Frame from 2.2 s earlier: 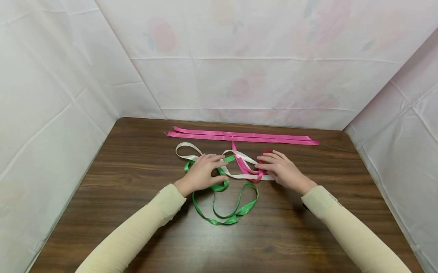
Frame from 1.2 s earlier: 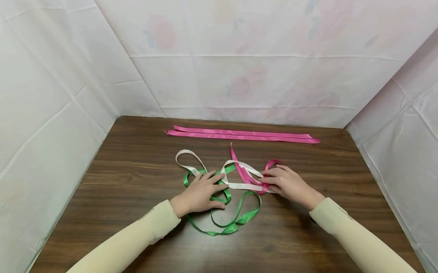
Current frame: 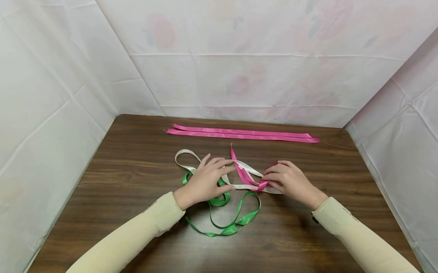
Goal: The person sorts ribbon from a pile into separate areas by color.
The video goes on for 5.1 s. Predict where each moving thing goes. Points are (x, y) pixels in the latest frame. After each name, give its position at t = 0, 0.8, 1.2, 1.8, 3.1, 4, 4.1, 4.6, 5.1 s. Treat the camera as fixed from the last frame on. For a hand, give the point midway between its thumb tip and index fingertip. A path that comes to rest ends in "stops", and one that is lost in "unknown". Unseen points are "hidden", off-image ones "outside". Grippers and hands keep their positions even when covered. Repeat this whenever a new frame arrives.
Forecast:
pink ribbon: (262, 185) (259, 175) (257, 170) (255, 168) (255, 165) (256, 157) (255, 156) (251, 152) (247, 151)
left hand: (230, 180) (235, 172) (239, 168) (247, 168) (247, 168) (243, 158) (242, 157) (233, 151) (226, 148)
right hand: (259, 184) (260, 172) (259, 168) (256, 165) (258, 166) (260, 158) (260, 157) (259, 153) (259, 158)

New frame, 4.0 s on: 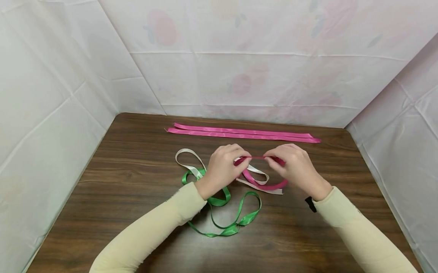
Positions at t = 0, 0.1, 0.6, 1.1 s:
pink ribbon: (257, 158) (256, 156) (252, 152) (249, 151)
left hand: (244, 158) (243, 157) (234, 151) (227, 149)

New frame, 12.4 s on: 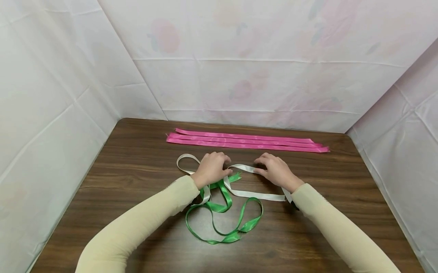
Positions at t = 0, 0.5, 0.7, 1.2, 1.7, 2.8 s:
white ribbon: (245, 168) (243, 168) (243, 169) (242, 172) (244, 164) (244, 150)
left hand: (225, 168) (226, 171) (225, 172) (224, 172) (225, 165) (208, 150)
right hand: (248, 168) (245, 170) (245, 172) (248, 173) (254, 166) (270, 152)

